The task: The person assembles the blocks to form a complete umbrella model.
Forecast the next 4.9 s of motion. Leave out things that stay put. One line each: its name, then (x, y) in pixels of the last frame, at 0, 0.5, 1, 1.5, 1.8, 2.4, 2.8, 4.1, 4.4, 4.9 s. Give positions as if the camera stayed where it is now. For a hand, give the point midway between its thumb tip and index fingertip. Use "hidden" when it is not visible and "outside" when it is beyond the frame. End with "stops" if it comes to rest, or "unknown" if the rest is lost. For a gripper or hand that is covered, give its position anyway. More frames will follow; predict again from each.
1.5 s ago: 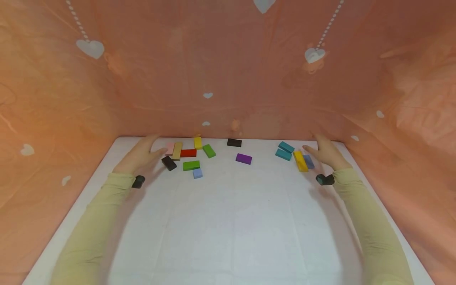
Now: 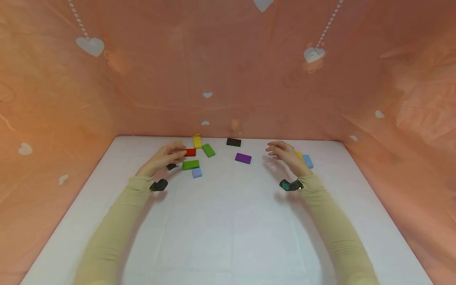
green rectangular block: (190, 165) (190, 165) (190, 165) (191, 164) (191, 164) (191, 165) (191, 165) (200, 160) (213, 170) (228, 194)
left hand: (181, 151) (183, 154) (186, 158) (187, 163) (187, 163) (187, 164) (188, 164) (196, 160) (210, 171) (224, 192)
right hand: (266, 146) (256, 152) (247, 155) stops

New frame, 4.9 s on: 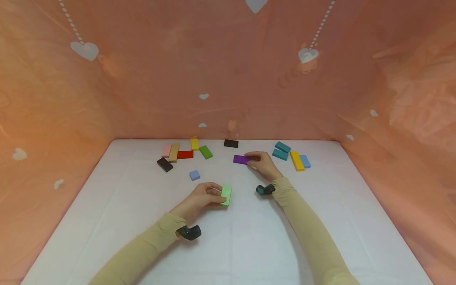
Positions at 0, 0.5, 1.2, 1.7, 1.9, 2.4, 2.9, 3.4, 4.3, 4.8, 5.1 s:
green rectangular block: (226, 196) (230, 204) (229, 208) stops
purple rectangular block: (242, 160) (241, 160) (241, 159) (241, 159) (241, 160) (241, 160) (241, 160) (240, 161) (244, 170) (241, 182) (237, 187)
left hand: (221, 194) (225, 203) (225, 208) stops
right hand: (243, 159) (243, 159) (243, 159) (243, 159) (243, 159) (241, 159) (239, 160) (239, 161) (244, 170) (238, 178) (234, 183)

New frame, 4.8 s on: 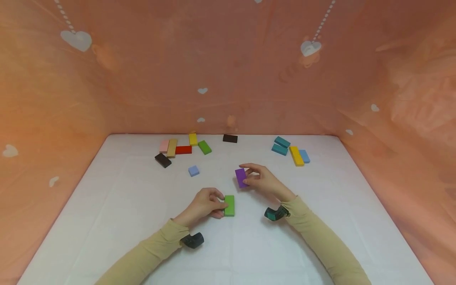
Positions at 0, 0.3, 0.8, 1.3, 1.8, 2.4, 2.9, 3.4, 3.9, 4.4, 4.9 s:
purple rectangular block: (242, 178) (237, 183) (231, 184) (230, 186) stops
right hand: (239, 174) (235, 179) (229, 182) (228, 183) (228, 185) (228, 185) (228, 186) (234, 165) (238, 143) (233, 140) (232, 139)

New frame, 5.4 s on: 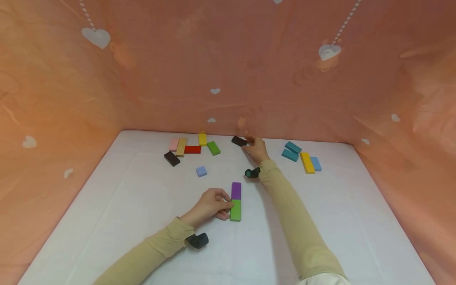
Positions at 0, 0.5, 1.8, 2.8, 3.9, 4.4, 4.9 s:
black rectangular block: (239, 142) (243, 142) (246, 148) (245, 151) (239, 172) stops
right hand: (241, 142) (244, 142) (248, 149) (245, 145) (237, 166) (235, 168) (234, 171)

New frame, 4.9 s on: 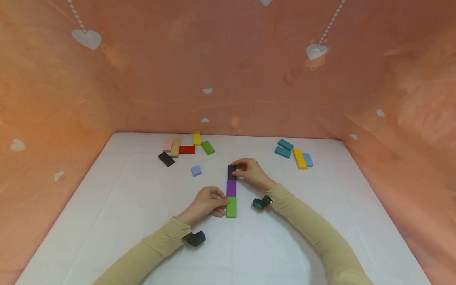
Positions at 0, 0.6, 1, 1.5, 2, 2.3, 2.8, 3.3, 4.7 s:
long yellow block: (300, 158) (300, 158) (300, 158) (300, 158) (300, 158) (300, 158) (300, 158) (300, 159) (300, 169)
right hand: (229, 169) (230, 170) (230, 170) (230, 171) (236, 164) (259, 154) (293, 157) (298, 160) (298, 169)

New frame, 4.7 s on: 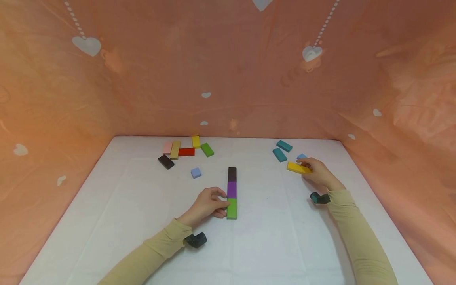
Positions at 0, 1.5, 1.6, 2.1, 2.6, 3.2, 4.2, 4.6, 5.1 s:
long yellow block: (299, 169) (255, 161) (253, 162) (246, 163) (244, 164) stops
right hand: (297, 169) (254, 162) (251, 162) (245, 163) (243, 165) (241, 166) (249, 162) stops

